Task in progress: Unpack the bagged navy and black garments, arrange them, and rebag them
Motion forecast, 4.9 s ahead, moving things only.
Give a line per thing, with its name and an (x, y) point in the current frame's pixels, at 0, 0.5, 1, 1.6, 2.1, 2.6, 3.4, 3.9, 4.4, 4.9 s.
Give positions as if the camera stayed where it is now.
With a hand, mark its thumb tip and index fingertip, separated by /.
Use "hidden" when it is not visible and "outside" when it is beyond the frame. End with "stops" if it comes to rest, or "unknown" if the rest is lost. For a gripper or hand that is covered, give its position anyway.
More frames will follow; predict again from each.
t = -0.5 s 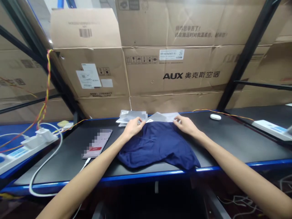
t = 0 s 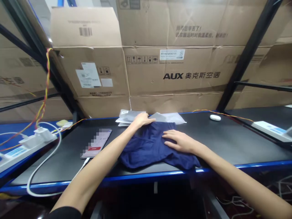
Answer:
frosted plastic bag: (156, 118) (147, 110) (141, 117) (155, 128) (156, 133) (154, 133) (153, 131) stops
left hand: (155, 120)/(149, 119) (143, 107)/(143, 103) (140, 120)/(138, 116) (148, 133)/(153, 128) (138, 140)/(142, 140) (138, 141)/(140, 143) (134, 138)/(138, 140) (129, 134)/(135, 135) (150, 141)/(159, 136) (155, 137)/(155, 136)
right hand: (166, 144)/(162, 138) (166, 143)/(162, 138) (166, 143)/(162, 138) (168, 146)/(163, 137) (171, 147)/(167, 140) (170, 135)/(175, 137) (151, 140)/(152, 142) (173, 136)/(175, 139) (171, 137)/(172, 139) (169, 138)/(171, 141)

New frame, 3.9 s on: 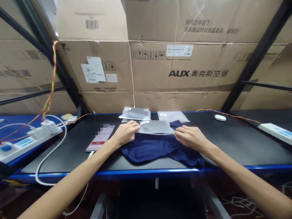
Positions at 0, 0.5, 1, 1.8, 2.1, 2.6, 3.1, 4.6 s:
frosted plastic bag: (156, 127) (155, 126) (156, 127) (156, 127) (156, 127) (160, 121) (171, 115) (172, 115)
black garment: hidden (162, 132) (161, 135) (159, 153) (158, 153) (159, 152) (158, 152) (166, 133)
left hand: (133, 130)/(138, 132) (154, 138)/(162, 133) (158, 135)/(158, 134) (144, 161)/(161, 152) (143, 161)/(159, 153) (143, 160)/(160, 153) (138, 158)/(159, 149) (156, 136)/(160, 134)
right hand: (177, 134)/(179, 137) (175, 135)/(176, 137) (173, 136)/(175, 139) (175, 134)/(171, 130) (175, 135)/(167, 135) (177, 122)/(171, 123) (185, 118)/(182, 119) (184, 143)/(177, 134)

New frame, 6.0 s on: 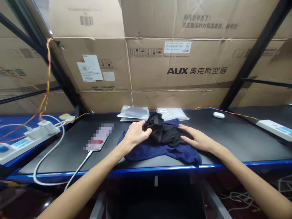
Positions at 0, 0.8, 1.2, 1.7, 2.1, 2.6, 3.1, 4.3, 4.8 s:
black garment: (163, 130) (164, 133) (154, 133) (155, 132) (155, 132) (156, 137) (155, 140) stops
left hand: (148, 130)/(145, 133) (155, 137)/(155, 136) (126, 127)/(126, 125) (135, 128)/(139, 127) (136, 130)/(138, 128) (134, 150)/(135, 150) (142, 129)/(144, 129) (152, 122)/(152, 121) (152, 141)/(155, 130)
right hand: (182, 137)/(178, 127) (182, 137)/(176, 128) (182, 137)/(176, 129) (183, 135)/(177, 128) (180, 137)/(179, 136) (190, 141)/(190, 142) (185, 132)/(182, 133) (175, 120)/(176, 121) (165, 141)/(159, 130)

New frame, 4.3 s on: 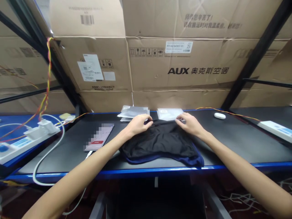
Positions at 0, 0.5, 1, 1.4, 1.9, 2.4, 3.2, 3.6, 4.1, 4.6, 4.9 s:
frosted plastic bag: (135, 111) (135, 111) (135, 111) (135, 111) (137, 111) (157, 126) (157, 127) (155, 126) (156, 127) (152, 125) (152, 125)
left hand: (152, 122)/(152, 121) (153, 141)/(156, 131) (153, 141)/(155, 131) (144, 126)/(147, 124) (133, 114)/(139, 108) (153, 131)/(160, 124) (137, 133)/(140, 133) (138, 133)/(139, 135) (137, 132)/(139, 135) (131, 127)/(135, 130) (133, 126)/(140, 125)
right hand: (176, 120)/(176, 121) (166, 142)/(160, 130) (166, 142)/(160, 131) (166, 142)/(160, 131) (166, 142)/(161, 131) (171, 133)/(164, 132) (179, 127)/(171, 127) (152, 138)/(148, 137) (147, 136)/(146, 136) (173, 134)/(169, 133) (173, 134)/(171, 135)

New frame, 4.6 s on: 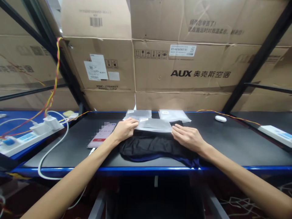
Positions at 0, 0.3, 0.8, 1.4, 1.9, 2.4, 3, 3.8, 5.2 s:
frosted plastic bag: (154, 125) (155, 125) (157, 124) (156, 123) (155, 122) (165, 116) (171, 115) stops
black garment: hidden (154, 131) (160, 130) (157, 132) (157, 145) (156, 145) (160, 136) (165, 134) (175, 136)
left hand: (133, 126)/(137, 129) (135, 125)/(142, 125) (157, 134)/(161, 123) (148, 132)/(160, 130) (141, 144)/(156, 144) (140, 145)/(156, 144) (145, 138)/(159, 130) (149, 136)/(164, 132) (173, 129)/(171, 133)
right hand: (174, 134)/(170, 134) (174, 134)/(173, 136) (172, 134)/(171, 136) (174, 132)/(175, 135) (172, 132)/(167, 127) (178, 121)/(173, 121) (186, 121)/(180, 115) (182, 137)/(176, 132) (184, 139)/(178, 132)

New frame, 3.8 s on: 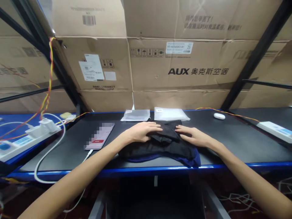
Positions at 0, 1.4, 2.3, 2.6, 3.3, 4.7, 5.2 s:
black garment: (163, 133) (174, 135) (167, 136) (164, 134) (155, 134) (158, 141) (160, 142)
left hand: (147, 136)/(163, 131) (171, 128)/(169, 132) (164, 137)/(161, 131) (156, 128)/(154, 131) (130, 128)/(132, 122) (134, 138)/(134, 143) (149, 130)/(152, 131)
right hand: (181, 136)/(174, 131) (182, 137)/(177, 131) (183, 137)/(178, 132) (183, 137)/(178, 133) (183, 137)/(177, 131) (192, 145)/(186, 145) (189, 131)/(186, 131)

